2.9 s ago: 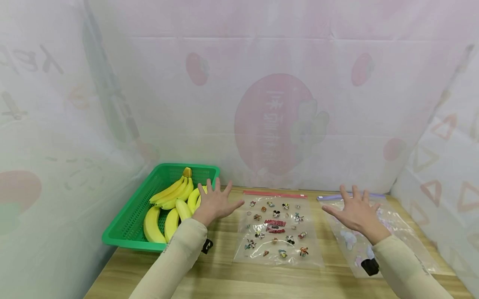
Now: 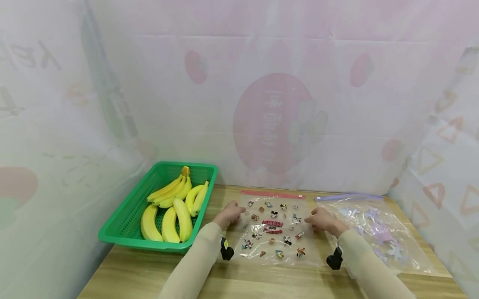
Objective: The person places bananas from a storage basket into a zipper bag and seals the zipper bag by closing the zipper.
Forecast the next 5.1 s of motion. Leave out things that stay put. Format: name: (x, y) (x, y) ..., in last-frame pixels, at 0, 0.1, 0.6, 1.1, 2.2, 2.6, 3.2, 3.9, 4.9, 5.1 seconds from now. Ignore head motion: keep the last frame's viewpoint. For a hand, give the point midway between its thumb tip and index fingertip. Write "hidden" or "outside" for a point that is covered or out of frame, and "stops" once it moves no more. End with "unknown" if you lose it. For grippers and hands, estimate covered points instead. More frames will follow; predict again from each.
clear cartoon-print bag with red zipper: (274, 227) (273, 227) (276, 227) (280, 237) (276, 233) (281, 240) (283, 246) (280, 231) (287, 224) (287, 223)
left hand: (235, 206) (236, 208) (234, 209) (237, 210) (243, 199) (253, 210) (257, 212) (256, 210) (265, 218) (263, 216)
right hand: (302, 218) (301, 222) (303, 222) (306, 222) (301, 216) (281, 201) (272, 201) (272, 191) (265, 197) (265, 198)

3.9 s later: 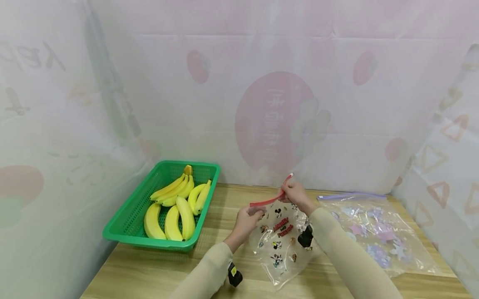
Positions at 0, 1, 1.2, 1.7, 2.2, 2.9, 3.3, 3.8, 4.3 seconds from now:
clear cartoon-print bag with red zipper: (283, 230) (289, 222) (289, 222) (292, 224) (291, 223) (290, 224) (290, 224) (286, 222) (287, 216)
left hand: (258, 209) (267, 217) (266, 215) (268, 211) (266, 211) (265, 217) (259, 219) (250, 216) (245, 210)
right hand: (274, 190) (268, 196) (267, 197) (267, 200) (266, 199) (266, 205) (270, 207) (276, 201) (283, 195)

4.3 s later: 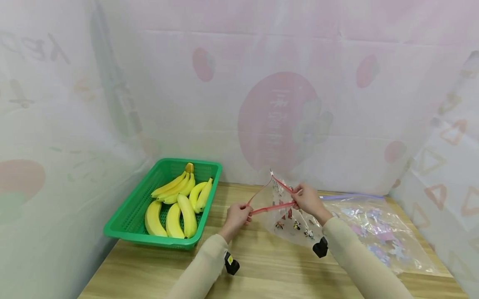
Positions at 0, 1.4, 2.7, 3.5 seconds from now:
clear cartoon-print bag with red zipper: (288, 215) (293, 217) (293, 226) (294, 228)
left hand: (246, 209) (247, 208) (248, 199) (192, 188)
right hand: (285, 194) (288, 198) (277, 202) (276, 203)

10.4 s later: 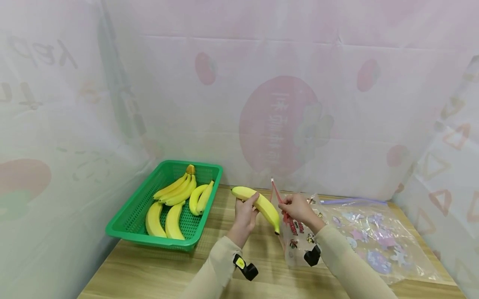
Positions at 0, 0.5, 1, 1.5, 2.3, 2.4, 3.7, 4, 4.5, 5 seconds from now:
clear cartoon-print bag with red zipper: (298, 231) (299, 227) (298, 229) (296, 232) (293, 233) (292, 233) (285, 227) (286, 226) (289, 227) hidden
large yellow banana: (262, 203) (261, 205) (264, 204) (260, 201) (265, 212) (265, 213) (266, 224) (268, 227) (273, 228) hidden
left hand: (248, 191) (251, 193) (254, 192) (247, 190) (254, 199) (256, 202) (252, 201) stops
right hand: (272, 208) (272, 207) (271, 209) (270, 210) (271, 207) (272, 206) (277, 199) (276, 197) (274, 194) unknown

